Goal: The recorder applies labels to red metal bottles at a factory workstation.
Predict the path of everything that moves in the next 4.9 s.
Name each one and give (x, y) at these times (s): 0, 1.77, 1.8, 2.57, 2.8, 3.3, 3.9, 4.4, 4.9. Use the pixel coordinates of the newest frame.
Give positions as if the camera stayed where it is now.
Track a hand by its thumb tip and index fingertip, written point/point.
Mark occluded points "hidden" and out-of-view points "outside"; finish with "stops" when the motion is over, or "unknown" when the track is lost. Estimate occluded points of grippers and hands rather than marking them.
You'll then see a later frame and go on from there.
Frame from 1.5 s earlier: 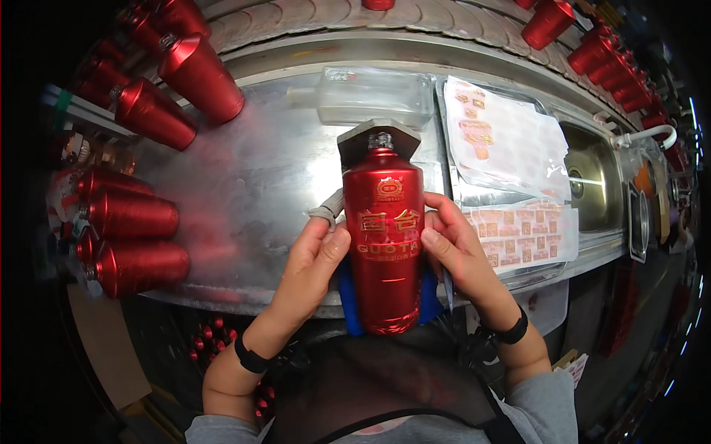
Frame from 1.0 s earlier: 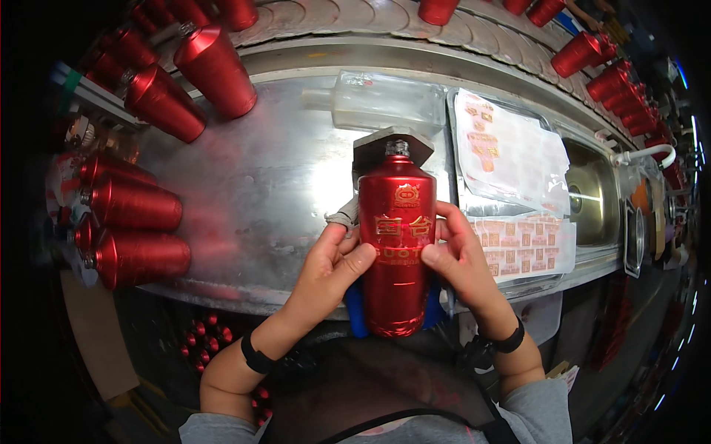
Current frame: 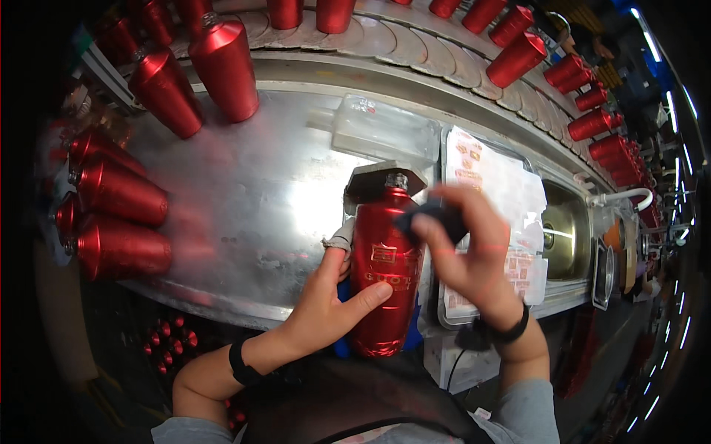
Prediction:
small blue squeegee card: (431, 222) (443, 256) (450, 253) (445, 284) (437, 291) (428, 287) (430, 286) (432, 287) (455, 298)
left hand: (388, 288)/(372, 241) (375, 275)/(361, 225) (377, 274)/(360, 223) (394, 316)/(390, 293) (400, 270)/(400, 242) (355, 276)/(360, 236) (349, 281)/(348, 240) (397, 242)/(394, 217) (373, 306)/(381, 282)
right hand: (422, 218)/(435, 195) (439, 247)/(452, 242) (447, 239)/(459, 236) (444, 274)/(456, 267) (434, 281)/(445, 273) (424, 279)/(434, 269) (428, 276)/(438, 266) (428, 278)/(440, 268) (453, 290)/(468, 282)

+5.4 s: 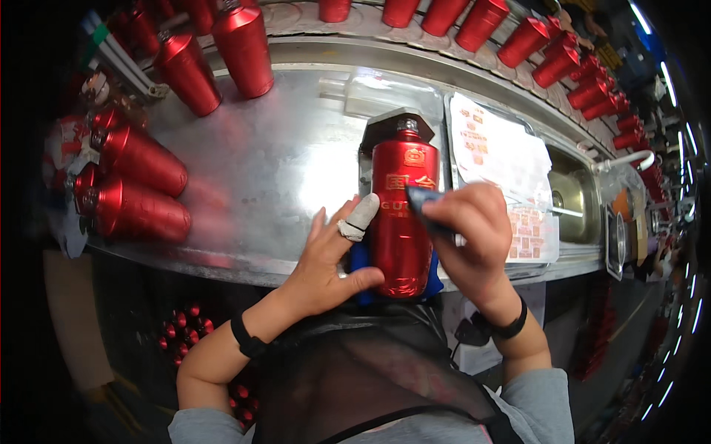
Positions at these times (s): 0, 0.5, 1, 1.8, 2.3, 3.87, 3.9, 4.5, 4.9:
small blue squeegee card: (429, 211) (412, 265) (419, 218) (538, 249) (544, 263) (462, 224) (470, 223) (446, 295) (446, 297)
small square gold label: hidden hidden hidden hidden (544, 227) (408, 246) stops
left hand: (383, 277)/(378, 207) (394, 293)/(380, 208) (384, 296)/(371, 211) (383, 257)/(375, 200) (381, 253)/(370, 194) (402, 261)/(366, 184) stops
right hand: (436, 227)/(435, 207) (423, 268)/(417, 249) (426, 238)/(425, 214) (541, 225)/(541, 229) (549, 234)/(551, 241) (434, 230)/(442, 227) (437, 228)/(444, 225) (413, 269)/(436, 252) (413, 269)/(436, 253)

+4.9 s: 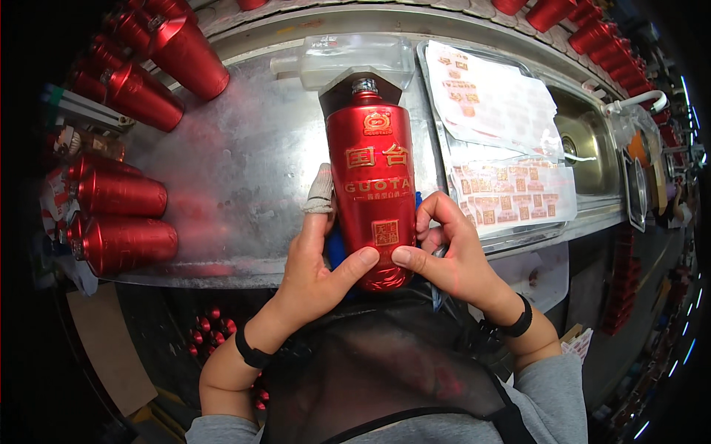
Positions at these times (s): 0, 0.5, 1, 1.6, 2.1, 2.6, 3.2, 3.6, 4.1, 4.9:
small blue squeegee card: (438, 283) (437, 282) (432, 279) (430, 279) (433, 281) (443, 285) (456, 217) (433, 214) (410, 286) (439, 253)
left hand: (375, 250)/(326, 168) (380, 257)/(329, 168) (384, 248)/(331, 167) (383, 250)/(333, 170) (382, 245)/(333, 168) (373, 256)/(332, 174) (383, 258)/(328, 175) (382, 260)/(330, 177) (350, 246)/(330, 176) (376, 253)/(381, 203)
right hand: (394, 256)/(422, 231) (392, 256)/(422, 232) (388, 245)/(420, 228) (388, 236)/(423, 229) (390, 243)/(422, 228) (401, 247)/(422, 234) (455, 210)/(461, 181) (417, 219)/(425, 200) (415, 302)/(407, 290) (433, 257)/(447, 244)

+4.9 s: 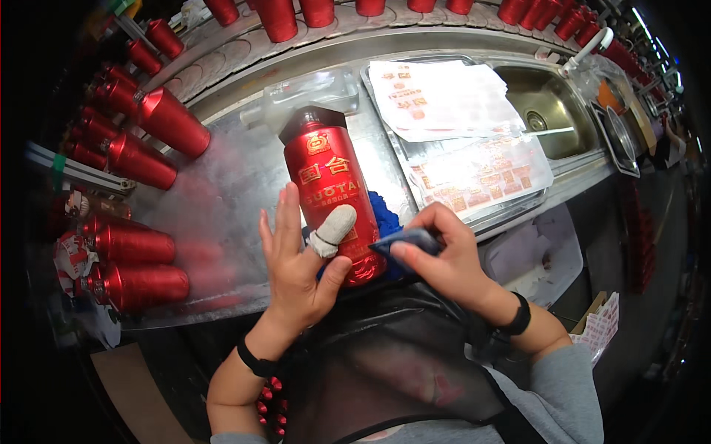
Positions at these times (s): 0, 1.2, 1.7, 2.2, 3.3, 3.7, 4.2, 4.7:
red metal bottle with gold lettering: (332, 200) (334, 199) (334, 199) (334, 199) (329, 203) (332, 218) (229, 361) (235, 398)
small blue squeegee card: (405, 244) (403, 238) (407, 227) hidden (384, 259) hidden hidden hidden
small square gold label: (348, 233) (347, 241) (347, 241) (347, 241) (334, 232) (338, 246) (250, 371) hidden
left hand: (348, 256)/(342, 212) (342, 278)/(333, 233) (329, 238)/(331, 208) (306, 280)/(305, 248) (280, 129)/(291, 127) (283, 131)/(289, 131) (163, 345)/(142, 313) (239, 399)/(222, 397)
right hand: (400, 249)/(412, 235) (389, 238)/(403, 226) (396, 227)/(410, 216) (359, 310)/(340, 312) (372, 284)/(379, 230) (373, 279)/(375, 237) (330, 337)/(298, 323) (318, 307)/(279, 288)

